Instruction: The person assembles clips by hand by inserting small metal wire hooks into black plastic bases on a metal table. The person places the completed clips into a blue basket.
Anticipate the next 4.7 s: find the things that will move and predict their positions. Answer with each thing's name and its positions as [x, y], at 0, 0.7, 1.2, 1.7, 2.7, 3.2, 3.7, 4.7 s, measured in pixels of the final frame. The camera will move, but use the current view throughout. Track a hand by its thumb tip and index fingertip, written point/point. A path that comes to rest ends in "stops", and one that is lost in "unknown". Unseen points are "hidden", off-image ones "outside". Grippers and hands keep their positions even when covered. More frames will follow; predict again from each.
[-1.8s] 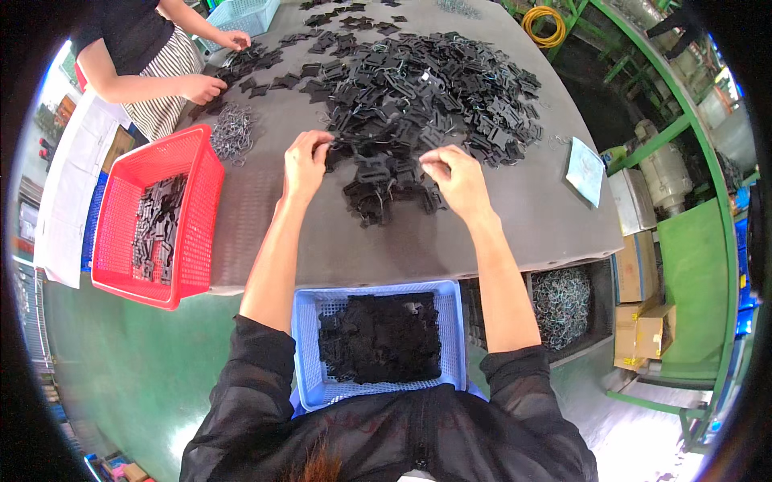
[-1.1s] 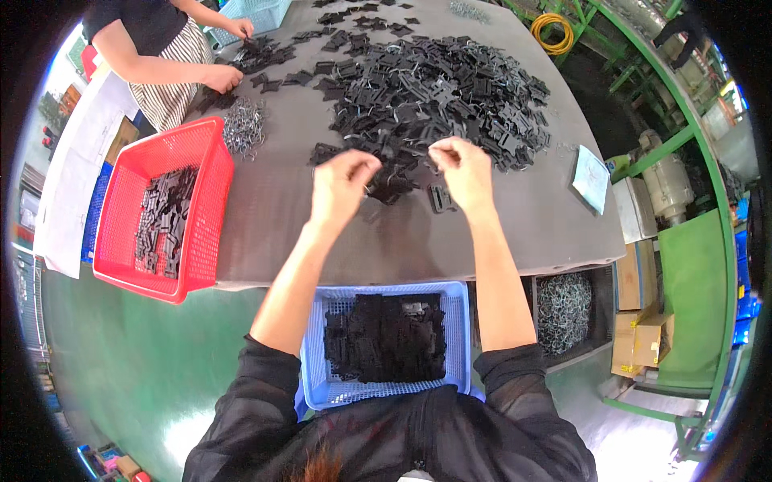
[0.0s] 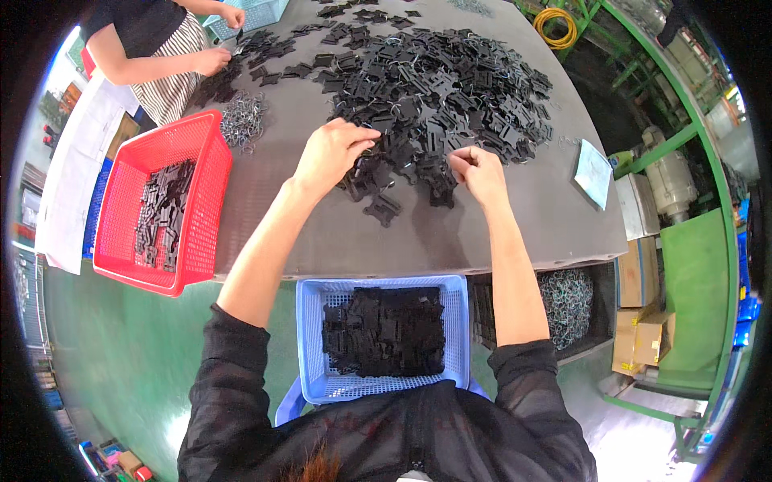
black plastic clip base: hidden hidden hidden hidden [440, 192] [416, 229] stops
left hand: [370, 144]/[376, 129] [363, 118]/[368, 122] [371, 171]/[359, 168] [372, 141]/[362, 142] [357, 153]/[355, 148] [343, 142]/[340, 136] [317, 139]/[317, 137] [338, 126]/[332, 122]
right hand: [451, 158]/[451, 159] [466, 154]/[460, 153] [479, 165]/[479, 160] [396, 192]/[400, 179] [427, 159]/[428, 157] [375, 154]/[378, 149] [399, 155]/[403, 152] [420, 159]/[421, 153]

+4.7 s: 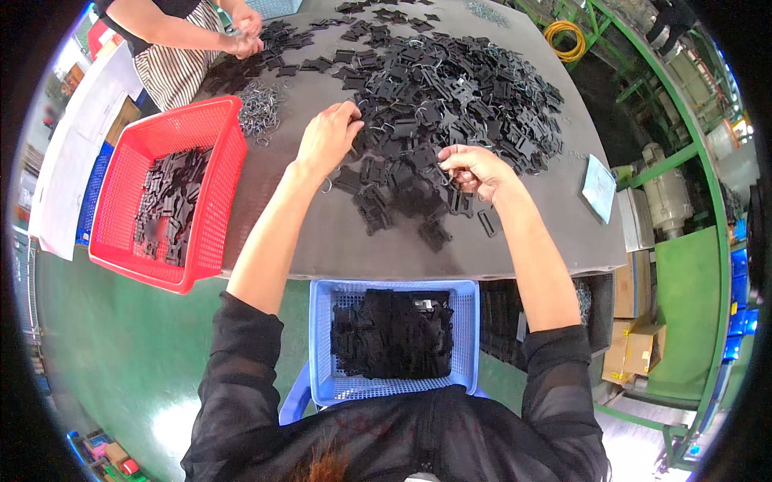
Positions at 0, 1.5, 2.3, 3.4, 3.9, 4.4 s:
left hand: [359, 125]/[353, 120] [392, 115]/[401, 110] [404, 248]/[407, 215] [343, 205]/[343, 177] [360, 196]/[352, 172] [361, 200]/[369, 191]
right hand: [441, 164]/[441, 158] [497, 155]/[493, 155] [417, 234]/[422, 208] [398, 205]/[400, 183] [374, 176]/[376, 159] [415, 176]/[410, 170]

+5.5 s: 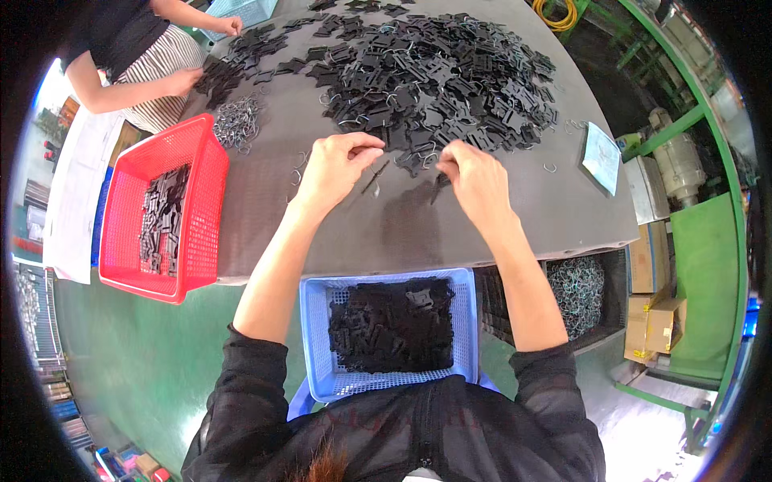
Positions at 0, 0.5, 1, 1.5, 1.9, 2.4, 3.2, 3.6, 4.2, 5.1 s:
black plastic clip base: hidden hidden hidden hidden [410, 186] [419, 188] [422, 199] hidden hidden hidden
left hand: [373, 153]/[373, 145] [366, 155]/[366, 150] [343, 164]/[343, 159] [358, 168]/[359, 159] [353, 159]/[353, 153] [381, 187]/[377, 164] [378, 222]/[380, 192] [389, 274]/[394, 255] [361, 194]/[357, 171] [405, 187]/[396, 169]
right hand: [443, 161]/[449, 156] [485, 137]/[486, 135] [377, 182]/[385, 172] [403, 149]/[405, 141] [419, 146]/[418, 141] [419, 195]/[424, 173] [434, 218]/[435, 195] [423, 284]/[423, 277] [403, 214]/[413, 189] [478, 155]/[481, 148]

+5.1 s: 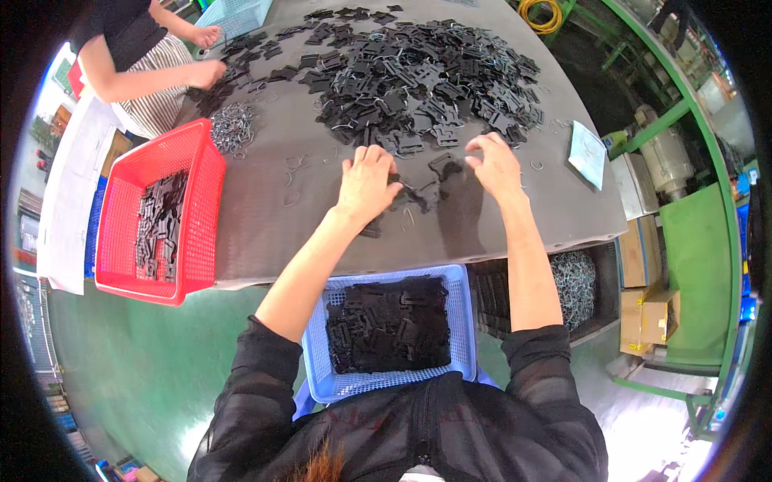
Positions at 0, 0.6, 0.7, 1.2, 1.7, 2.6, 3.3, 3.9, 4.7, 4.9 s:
black plastic clip base: hidden [432, 216] [432, 216] [432, 216] [432, 216] [432, 216] [432, 216] [432, 216] [432, 216] [390, 209]
left hand: [398, 188]/[389, 171] [383, 175]/[388, 168] [380, 172]/[389, 162] [333, 172]/[342, 160] [338, 170]/[342, 163] [321, 193]/[320, 181] [374, 157]/[370, 152] [382, 142]/[378, 129] [346, 175]/[343, 160] [378, 217]/[379, 192]
right hand: [468, 156]/[471, 149] [405, 179]/[405, 169] [390, 172]/[391, 168] [419, 140]/[421, 142] [464, 178]/[469, 167] [361, 180]/[361, 174] [436, 188]/[437, 177] [461, 182]/[466, 166] [450, 205]/[459, 183] [401, 184]/[404, 159]

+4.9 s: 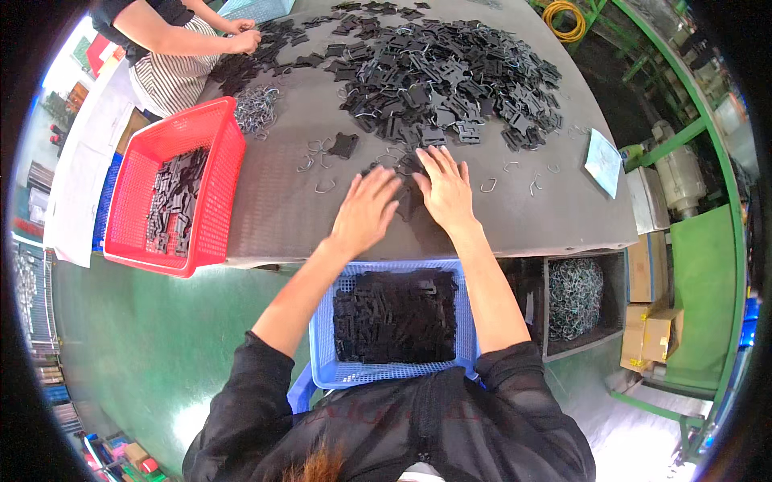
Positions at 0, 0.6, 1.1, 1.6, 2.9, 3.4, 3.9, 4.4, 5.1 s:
black plastic clip base: [408, 196] [424, 217] hidden hidden hidden hidden hidden hidden hidden
left hand: [395, 205]/[397, 180] [391, 229]/[396, 205] [353, 147]/[341, 133] [357, 199]/[357, 187] [368, 158]/[375, 147] [436, 176]/[437, 158] [435, 168]/[434, 143] [380, 164]/[384, 147] [414, 159]/[416, 141]
right hand: [419, 175]/[423, 151] [436, 211]/[437, 208] [390, 174]/[392, 146] [400, 194]/[395, 167] [475, 184]/[479, 163] [590, 263]/[596, 255] [510, 129]/[526, 118] [416, 167]/[421, 154] [442, 190]/[447, 181]

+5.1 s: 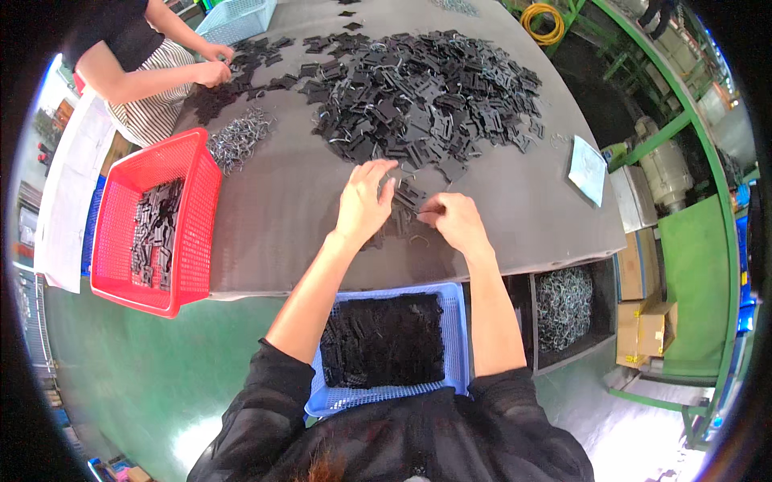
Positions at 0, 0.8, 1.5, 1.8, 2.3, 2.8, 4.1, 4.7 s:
black plastic clip base: [427, 210] [434, 212] [445, 234] hidden hidden hidden hidden hidden
black plastic clip base: hidden hidden hidden hidden hidden hidden [440, 157] [420, 173]
left hand: [391, 184]/[393, 165] [380, 259]/[387, 239] [387, 276]/[392, 243] [393, 306]/[401, 288] [408, 231]/[414, 204] [400, 194]/[385, 164] [425, 155]/[437, 112] [419, 197]/[418, 159]
right hand: [421, 214]/[427, 204] [449, 169]/[445, 167] [450, 253]/[444, 233] [445, 204]/[452, 196] [477, 183]/[469, 166] [441, 278]/[417, 268] [453, 172]/[451, 166] [426, 163]/[424, 160]

